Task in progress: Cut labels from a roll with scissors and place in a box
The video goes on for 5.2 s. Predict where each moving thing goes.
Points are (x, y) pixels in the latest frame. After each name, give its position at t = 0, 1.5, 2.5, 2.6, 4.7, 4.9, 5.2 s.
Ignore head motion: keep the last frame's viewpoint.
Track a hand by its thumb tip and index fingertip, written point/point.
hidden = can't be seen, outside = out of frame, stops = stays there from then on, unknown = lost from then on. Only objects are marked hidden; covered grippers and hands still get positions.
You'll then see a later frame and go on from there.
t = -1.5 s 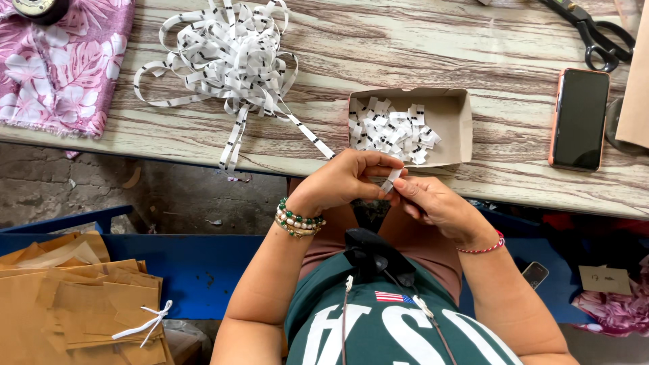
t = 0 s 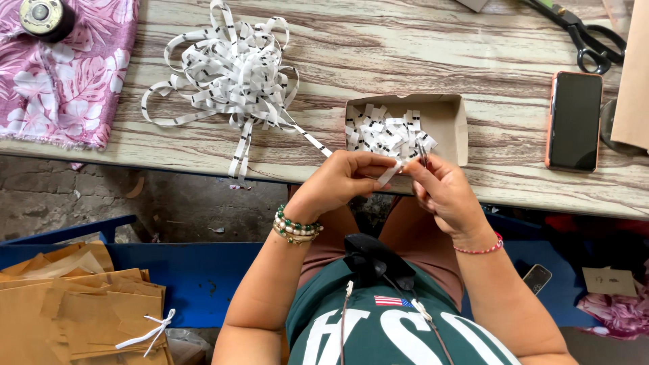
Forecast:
tangled white label ribbon: (231, 73) (231, 73) (231, 73) (231, 73) hidden (176, 20) (184, 62)
small red thread snips: (423, 159) (426, 184) (415, 125) (404, 133) hidden (592, 218) (454, 158)
short white label strip: hidden hidden hidden hidden hidden (488, 216) (397, 180)
left hand: (380, 185)/(397, 165) (378, 173)/(391, 139) (325, 150)/(320, 127) (324, 150)/(319, 127) unknown
right hand: (412, 162)/(408, 171) (423, 167)/(415, 187) (398, 141)/(409, 121) (384, 145)/(395, 123) unknown

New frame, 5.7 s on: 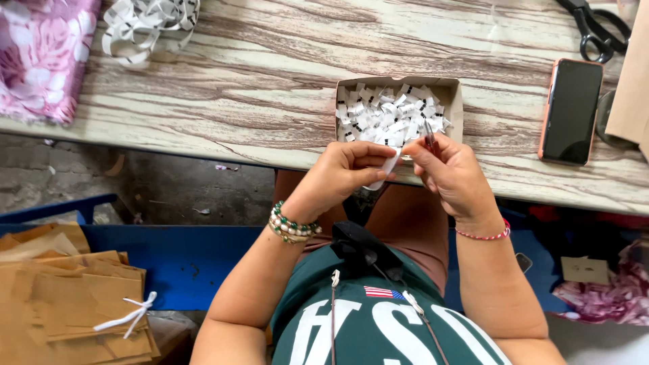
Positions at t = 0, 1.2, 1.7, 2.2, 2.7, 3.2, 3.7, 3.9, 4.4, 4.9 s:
small red thread snips: (430, 141) (404, 197) (407, 191) (422, 186) (418, 151) (423, 192) (403, 200) (403, 200) (408, 190) (407, 162)
short white label strip: (386, 169) (382, 181) (372, 185) (366, 172) (384, 177) (379, 184) (380, 191) (380, 190) (366, 181) (380, 168)
left hand: (388, 175)/(397, 152) (377, 193)/(395, 162) (383, 181)/(395, 146) (373, 170)/(378, 116) (380, 185)/(392, 159) (380, 197)/(392, 165) (377, 204)/(394, 173) (377, 203)/(394, 173) (376, 175)/(392, 137) (374, 177)/(385, 120)
right hand: (413, 145)/(410, 150) (391, 176)/(389, 204) (397, 169)/(395, 196) (413, 159)/(403, 176) (397, 159)/(399, 160) (419, 165)/(405, 186) (393, 180)/(392, 207) (391, 181)/(392, 208) (398, 171)/(395, 196) (392, 165)/(388, 165)

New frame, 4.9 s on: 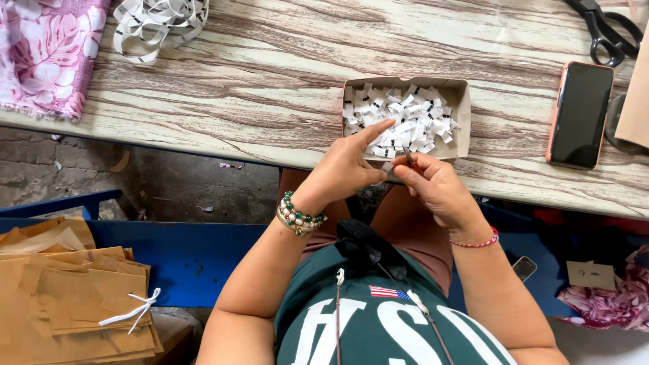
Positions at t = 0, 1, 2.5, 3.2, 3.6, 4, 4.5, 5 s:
small red thread snips: (413, 163) (412, 203) (413, 155) (410, 202) (406, 200) (417, 189) (422, 154) (414, 199)
short white label strip: (385, 169) (384, 186) (392, 170) (385, 181) (385, 186) (371, 175) (391, 174) (380, 186)
left hand: (380, 178)/(391, 120) (382, 200)/(399, 167) (387, 183)/(401, 137) (382, 199)/(397, 169) (382, 199)/(400, 170) (383, 172)/(383, 114) (387, 190)/(394, 135) (379, 194)/(395, 169)
right hand: (398, 166)/(393, 166) (403, 181)/(402, 210) (393, 161)/(395, 163) (398, 176)/(401, 210) (393, 179)/(391, 206) (408, 166)/(401, 190) (402, 160)/(402, 164) (409, 180)/(401, 203)

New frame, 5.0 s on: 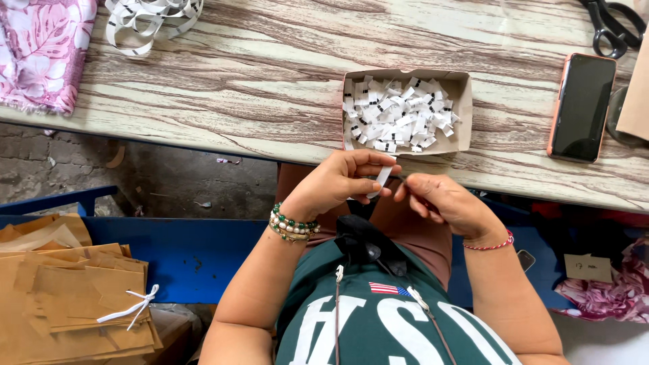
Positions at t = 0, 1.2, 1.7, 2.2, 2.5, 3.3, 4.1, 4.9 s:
small red thread snips: (416, 193) (416, 190) (411, 158) (420, 184) (411, 205) (412, 193) (414, 158) (406, 198)
short white label strip: (381, 179) (371, 167) (387, 179) (379, 180) (381, 189) (367, 179) (388, 173) (377, 188)
left hand: (381, 187)/(396, 162) (373, 163)/(391, 129) (382, 180)/(401, 132) (375, 195)/(389, 170) (377, 202)/(394, 173) (381, 170)/(393, 133) (384, 185)/(394, 136) (378, 197)/(393, 169)
right hand: (410, 174)/(402, 196) (407, 170)/(401, 196) (393, 165)/(392, 165) (417, 161)/(402, 181) (399, 183)/(401, 214) (402, 174)/(399, 201) (392, 163)/(394, 164) (390, 176)/(393, 205)

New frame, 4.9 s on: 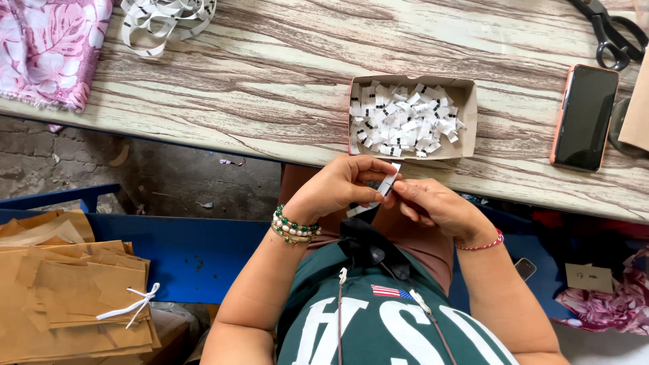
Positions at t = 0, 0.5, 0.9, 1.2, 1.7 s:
short white label strip: (381, 191) (382, 194) (384, 193) (384, 194) (368, 179)
left hand: (382, 200)/(398, 172) (380, 201)/(398, 177) (383, 197)/(403, 172) (383, 199)/(403, 173) (383, 171)/(397, 140)
right hand: (395, 180)/(397, 208) (393, 184)/(392, 210) (399, 180)/(397, 206) (397, 185)/(396, 208) (409, 172)/(404, 198)

